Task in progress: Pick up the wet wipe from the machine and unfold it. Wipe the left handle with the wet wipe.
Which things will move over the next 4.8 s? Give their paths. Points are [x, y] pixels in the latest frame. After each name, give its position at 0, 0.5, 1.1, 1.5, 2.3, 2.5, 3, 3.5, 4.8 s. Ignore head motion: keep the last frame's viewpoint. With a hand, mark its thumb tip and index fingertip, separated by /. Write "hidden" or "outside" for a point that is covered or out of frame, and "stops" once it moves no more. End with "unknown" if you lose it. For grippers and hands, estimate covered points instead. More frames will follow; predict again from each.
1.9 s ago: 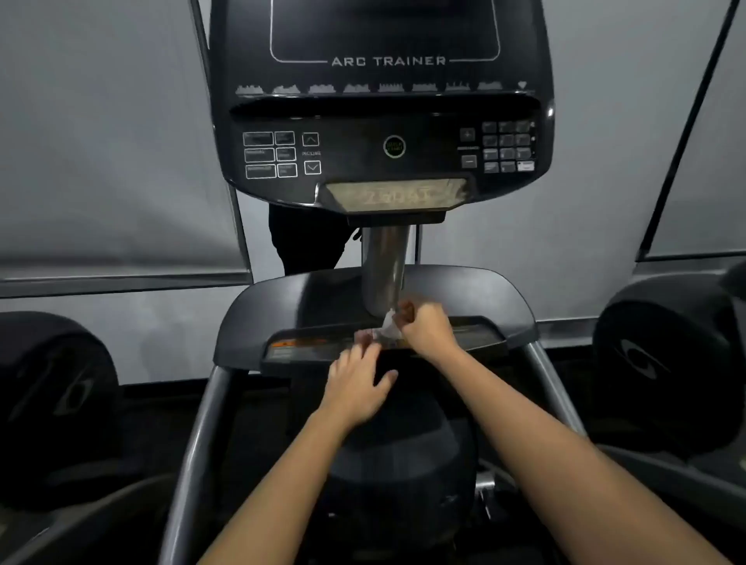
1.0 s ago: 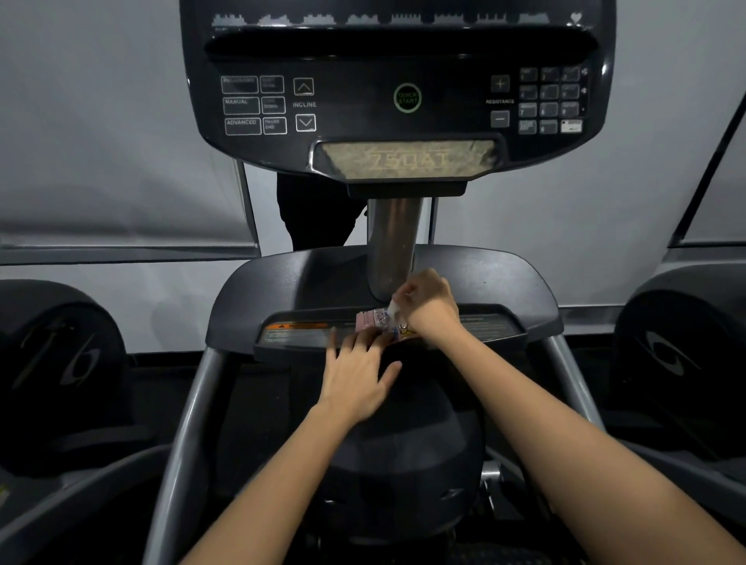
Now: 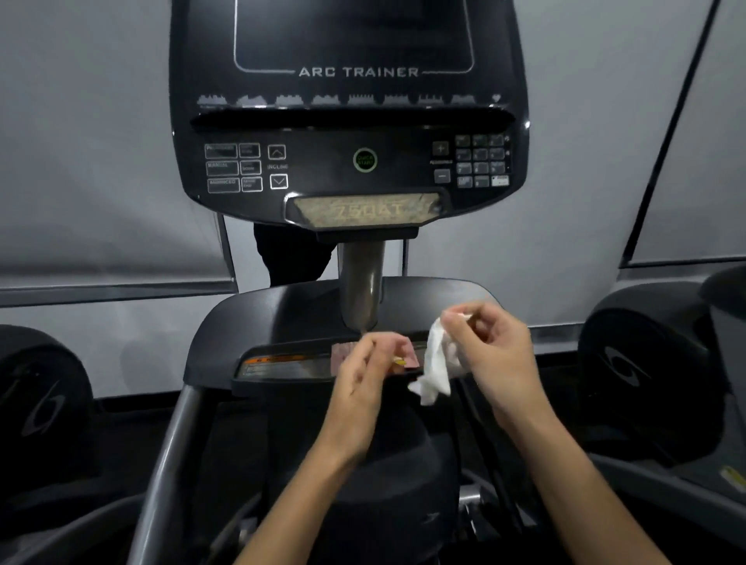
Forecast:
white wet wipe: [436, 359] hidden hidden hidden hidden hidden hidden hidden outside

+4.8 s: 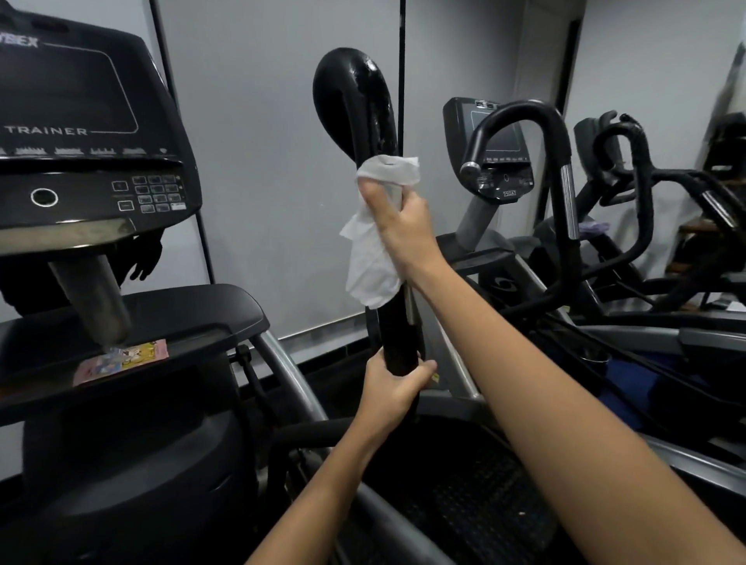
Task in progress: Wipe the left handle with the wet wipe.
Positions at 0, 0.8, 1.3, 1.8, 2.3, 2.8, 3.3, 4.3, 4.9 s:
white wet wipe: [375, 233] [380, 270] [377, 232] [385, 274] [381, 240] [382, 253] [372, 231] [362, 178] [378, 202]
left hand: [432, 364]/[422, 365] [414, 364]/[413, 344] [431, 362]/[422, 363] [435, 366]/[422, 361] [441, 369]/[424, 366] [447, 366]/[426, 364] [410, 283]/[412, 270] [420, 281]/[415, 293] [367, 194]/[360, 187]
right hand: [357, 178]/[365, 190] [362, 265]/[390, 241] [359, 181]/[363, 209] [354, 232]/[369, 247] [346, 194]/[361, 209] [350, 204]/[375, 225] [351, 167]/[365, 201] [382, 93]/[366, 149] [394, 126]/[373, 158]

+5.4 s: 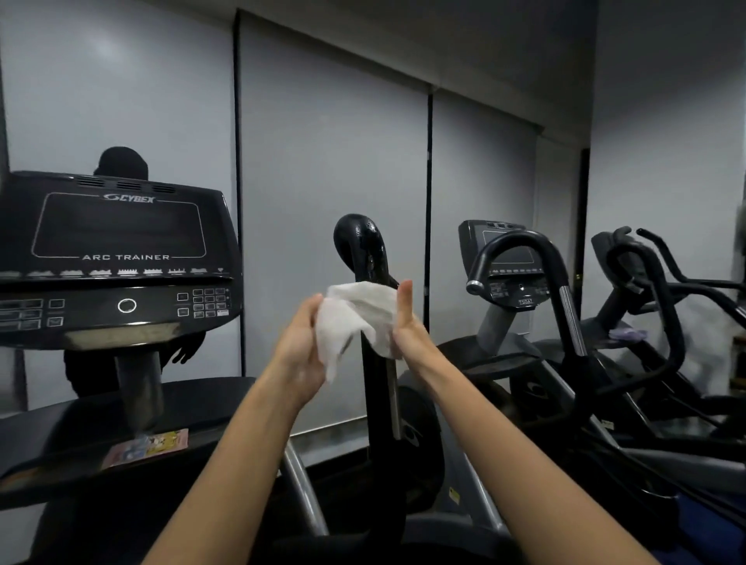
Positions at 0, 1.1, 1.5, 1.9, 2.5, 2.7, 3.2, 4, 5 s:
white wet wipe: [357, 317] [363, 247] [370, 234] [382, 227] [394, 265] [382, 258] [370, 247] [365, 235] [338, 228]
left hand: [326, 293]/[352, 301] [391, 261]/[350, 216] [375, 244]/[382, 218] [382, 230]/[388, 226] [397, 243]/[397, 235] [406, 281]/[400, 293] [365, 223]/[371, 221] [361, 241]/[381, 230] [330, 221]/[333, 214]
right hand: [401, 275]/[362, 295] [352, 331]/[363, 341] [350, 330]/[362, 337] [351, 331]/[364, 338] stops

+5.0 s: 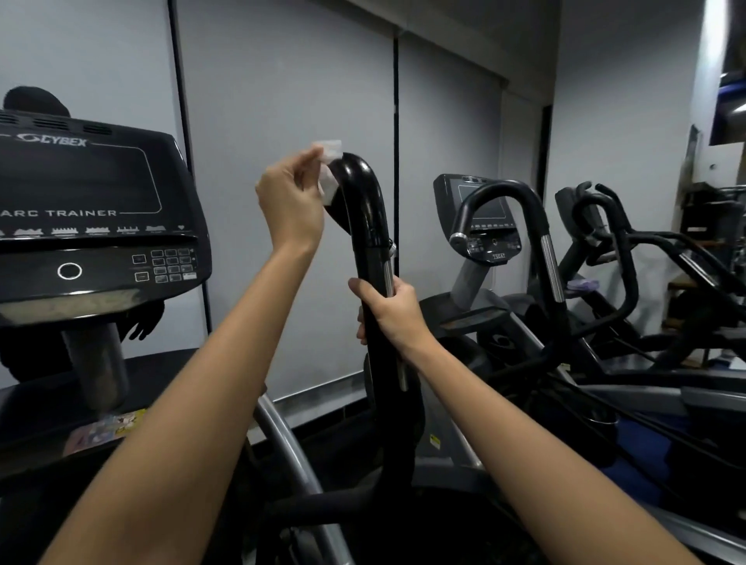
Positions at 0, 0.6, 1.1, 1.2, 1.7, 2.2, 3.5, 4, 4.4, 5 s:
white wet wipe: [326, 167] [312, 166] [359, 181] [363, 192] [413, 228] [408, 237] [368, 170] [368, 191] [368, 206] hidden
left hand: [318, 158]/[319, 150] [307, 167]/[312, 150] [357, 192]/[381, 188] [358, 181]/[371, 172] [384, 207]/[354, 187] [396, 228]/[381, 234] [394, 219]/[385, 233] stops
right hand: [350, 281]/[366, 290] [351, 280]/[366, 289] [346, 278]/[357, 289] [366, 251]/[368, 256] [430, 209]/[424, 216] [401, 216]/[410, 225] [378, 185]/[366, 169] [354, 195]/[358, 215] [363, 230]/[356, 225] [373, 261]/[360, 235]

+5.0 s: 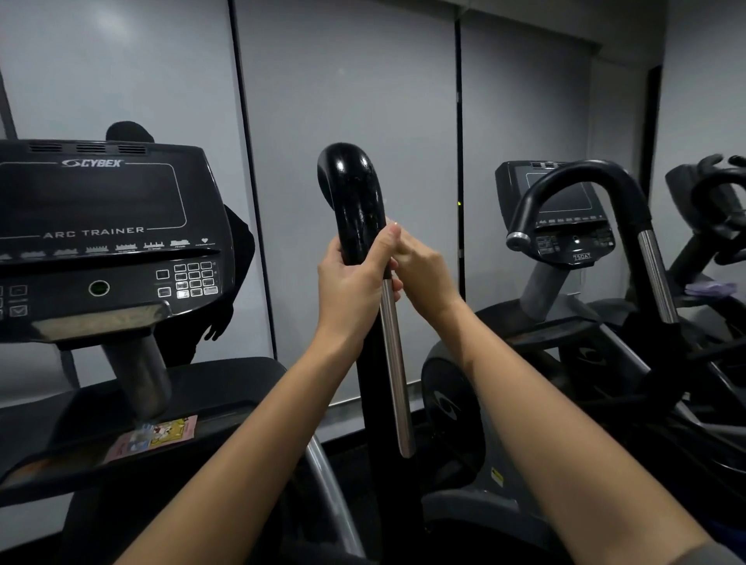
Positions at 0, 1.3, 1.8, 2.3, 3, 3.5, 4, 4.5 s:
white wet wipe: hidden [407, 231] [414, 242] [421, 253] [415, 267] [414, 270] stops
right hand: [400, 271]/[380, 240] [398, 266]/[381, 245] [383, 189]/[359, 188] [439, 269]/[432, 272] [425, 284]/[414, 275] [414, 271]/[401, 268] [415, 290]/[411, 278] [413, 265]/[410, 259]

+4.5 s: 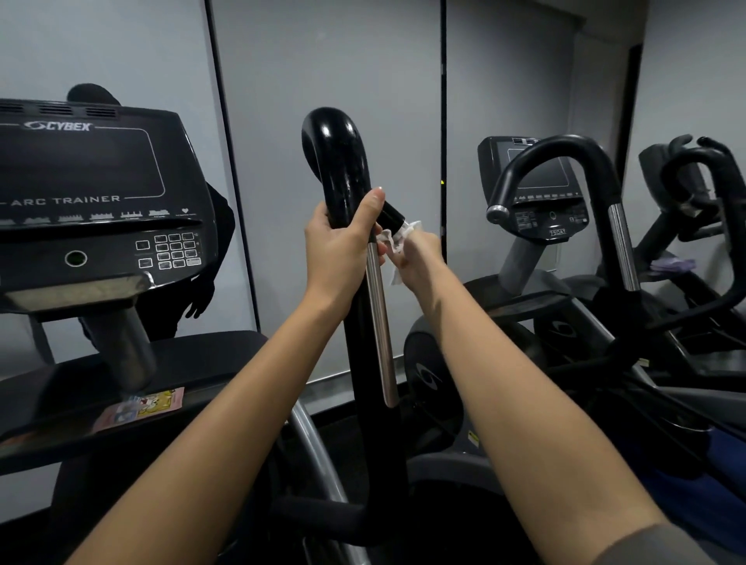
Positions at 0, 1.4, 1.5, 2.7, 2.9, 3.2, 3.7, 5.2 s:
white wet wipe: [400, 245] [261, 244] [270, 218] [278, 154] [271, 117] [288, 148] [305, 110] [464, 181]
left hand: [379, 190]/[370, 211] [270, 234]/[269, 231] [282, 204]/[290, 212] [298, 141]/[317, 145] [285, 132]/[312, 127] [305, 129]/[315, 137] [300, 131]/[342, 132] [334, 222]/[314, 199]
right hand: [398, 236]/[395, 230] [340, 204]/[358, 206] [347, 208]/[351, 220] [345, 205]/[343, 238] [343, 204]/[343, 237] [345, 208]/[344, 235] [343, 205]/[345, 239] [461, 187]/[453, 179]

